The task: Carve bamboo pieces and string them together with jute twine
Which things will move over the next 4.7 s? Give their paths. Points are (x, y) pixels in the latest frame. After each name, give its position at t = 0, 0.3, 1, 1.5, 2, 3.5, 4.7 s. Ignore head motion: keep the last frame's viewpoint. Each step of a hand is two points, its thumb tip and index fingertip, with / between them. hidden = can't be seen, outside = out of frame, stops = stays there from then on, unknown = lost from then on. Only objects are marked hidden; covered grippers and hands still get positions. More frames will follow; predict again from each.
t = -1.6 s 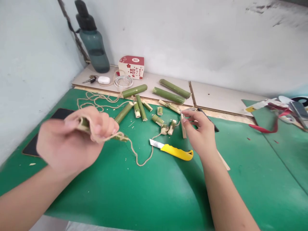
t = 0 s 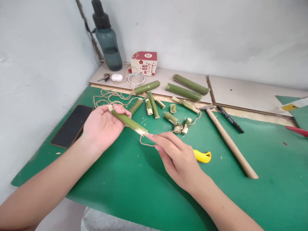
green bamboo tube: (128, 121) (131, 123) (123, 118) (123, 119) (124, 120) (130, 125) (112, 111)
wooden-handled carving knife: (153, 138) (158, 143) (160, 139) (159, 140) (152, 139) (155, 140) (157, 136)
left hand: (111, 108)/(109, 105) (115, 109)/(112, 108) (107, 106)/(105, 102) (108, 107)/(107, 103) (108, 104)/(105, 102) (111, 111)/(108, 110) (97, 98)/(92, 98)
right hand: (161, 146)/(148, 137) (158, 146)/(151, 142) (165, 144)/(159, 142) (163, 145)/(157, 141) (156, 144)/(152, 144) (154, 139)/(160, 144) (161, 139)/(167, 144)

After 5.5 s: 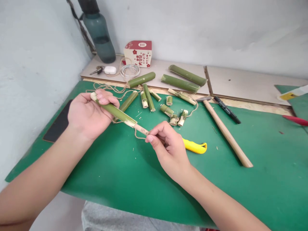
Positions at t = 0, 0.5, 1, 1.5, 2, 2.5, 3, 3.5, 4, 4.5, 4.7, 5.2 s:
green bamboo tube: (115, 111) (121, 118) (106, 107) (97, 111) (100, 110) (102, 110) (101, 110) (101, 111) (100, 111) (100, 113) (102, 114) (103, 111)
wooden-handled carving knife: (144, 132) (149, 134) (153, 123) (146, 128) (145, 130) (146, 131) (148, 134) (150, 135) (150, 136) (146, 138) (148, 137) (146, 132)
jute twine: (140, 138) (141, 138) (143, 138) (140, 138) (140, 138) (140, 137) (139, 137) (139, 138) (158, 129) (148, 138) (135, 129) (134, 127)
left hand: (96, 97)/(92, 97) (101, 101)/(96, 101) (91, 94)/(85, 94) (99, 99)/(89, 94) (98, 99)/(89, 95) (98, 99)/(89, 94) (98, 98)/(89, 94) (97, 98)/(88, 94) (97, 98)/(88, 94) (101, 100)/(92, 94) (102, 100)/(95, 95) (91, 98)/(87, 94)
right hand: (148, 134)/(151, 140) (149, 134)/(153, 139) (158, 128)/(161, 132) (155, 137)/(154, 137) (158, 141)/(153, 139) (158, 140)/(153, 139) (160, 142)/(152, 142) (164, 145)/(154, 146) (163, 145)/(154, 146) (160, 148)/(153, 152) (161, 147)/(153, 149) (155, 141)/(152, 144)

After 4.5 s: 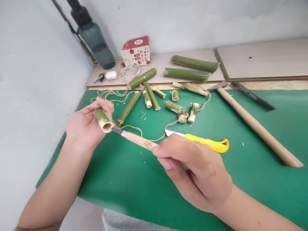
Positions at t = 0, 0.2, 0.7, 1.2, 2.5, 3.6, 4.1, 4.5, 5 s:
green bamboo tube: (103, 119) (105, 120) (106, 117) (111, 120) (126, 128) (125, 124) (116, 115) (110, 113) (124, 138)
wooden-handled carving knife: (146, 144) (146, 141) (146, 136) (144, 136) (155, 143) (155, 136) (158, 131) (160, 120) (200, 120)
jute twine: (155, 140) (141, 132) (140, 130) (144, 139) hidden (146, 141) (150, 141) (151, 140) (148, 140)
left hand: (102, 107)/(92, 103) (104, 106)/(95, 103) (93, 106)/(88, 103) (91, 105)/(84, 106) (105, 110)/(104, 113) (103, 108)/(98, 110) (100, 106)/(94, 103) (97, 105)/(92, 100) (137, 143)/(135, 152)
right hand: (164, 153)/(153, 161) (164, 153)/(155, 155) (158, 145)/(155, 149) (155, 139)/(151, 145) (151, 136)/(158, 139) (156, 135)/(164, 137) (165, 130)/(172, 131) (166, 124)/(166, 121) (169, 116)/(179, 136)

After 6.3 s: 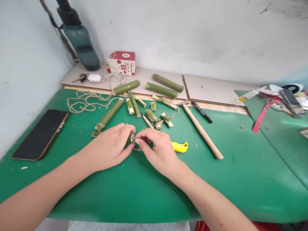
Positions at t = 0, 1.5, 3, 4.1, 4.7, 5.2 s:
green bamboo tube: (128, 137) (126, 138) (129, 139) hidden hidden (121, 135)
jute twine: (138, 149) (138, 147) (136, 144) (135, 140) (133, 141) (137, 144)
left hand: (131, 142)/(131, 138) (132, 139)/(133, 135) (131, 140)/(133, 139) (130, 143)/(135, 145) (123, 139)/(129, 143) (128, 137)/(127, 135)
right hand: (137, 138)/(135, 143) (135, 135)/(140, 138) (141, 135)/(134, 132) (140, 141)/(132, 144) (155, 131)/(153, 128) (159, 129)/(155, 128)

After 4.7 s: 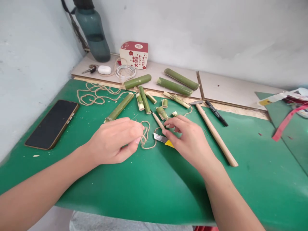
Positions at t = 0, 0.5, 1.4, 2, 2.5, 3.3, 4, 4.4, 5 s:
green bamboo tube: hidden (134, 132) (128, 126) (134, 128) (135, 131) (136, 134) (135, 133) (130, 136) (134, 137)
wooden-handled carving knife: (159, 123) (162, 124) (187, 139) (176, 141) (179, 145) (159, 142) (166, 146) (162, 151) (180, 151)
jute twine: (146, 140) (149, 143) (145, 149) (146, 150) (148, 150) (153, 153) (154, 153) (147, 143) (153, 154)
left hand: (135, 136)/(141, 141) (140, 135)/(139, 133) (134, 125)/(125, 134) (139, 128)/(129, 136) (140, 127)/(127, 138) (141, 133)/(130, 141) (139, 133)/(132, 139) (136, 137)/(118, 143) (137, 136)/(122, 146)
right hand: (167, 130)/(165, 127) (170, 128)/(166, 127) (197, 144)/(201, 139) (187, 147)/(180, 150) (192, 151)/(184, 155) (174, 150)/(166, 154) (182, 156)/(175, 162) (177, 164)/(169, 173) (189, 154)/(189, 164)

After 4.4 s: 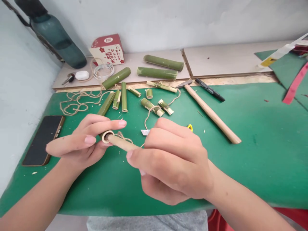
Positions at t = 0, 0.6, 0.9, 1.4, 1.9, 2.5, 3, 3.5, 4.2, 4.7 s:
green bamboo tube: (105, 136) (111, 136) (111, 136) (114, 140) (120, 136) (118, 132) (116, 129) (121, 134) (124, 134) (124, 134)
wooden-handled carving knife: (127, 146) (139, 142) (144, 149) (127, 146) (126, 137) (137, 137) (130, 124) (135, 130) (136, 131) (138, 130)
jute twine: (127, 139) (136, 150) (147, 139) (146, 123) (130, 151) (130, 152) (127, 154) (126, 155) (130, 157) (131, 156)
left hand: (115, 136)/(88, 147) (118, 134)/(95, 149) (116, 134)/(98, 147) (118, 141)/(108, 151) (123, 136)/(122, 138) (126, 136)/(127, 138) (122, 129)/(122, 119) (124, 132)/(127, 123) (125, 135)/(128, 123) (127, 135)/(130, 123)
right hand: (144, 156)/(136, 168) (156, 143)/(142, 156) (166, 151)/(148, 167) (142, 153)/(133, 166) (139, 139)/(127, 143) (130, 138)/(127, 140) (137, 127)/(137, 126) (133, 130)/(128, 133) (133, 130)/(128, 134) (131, 132)/(129, 132)

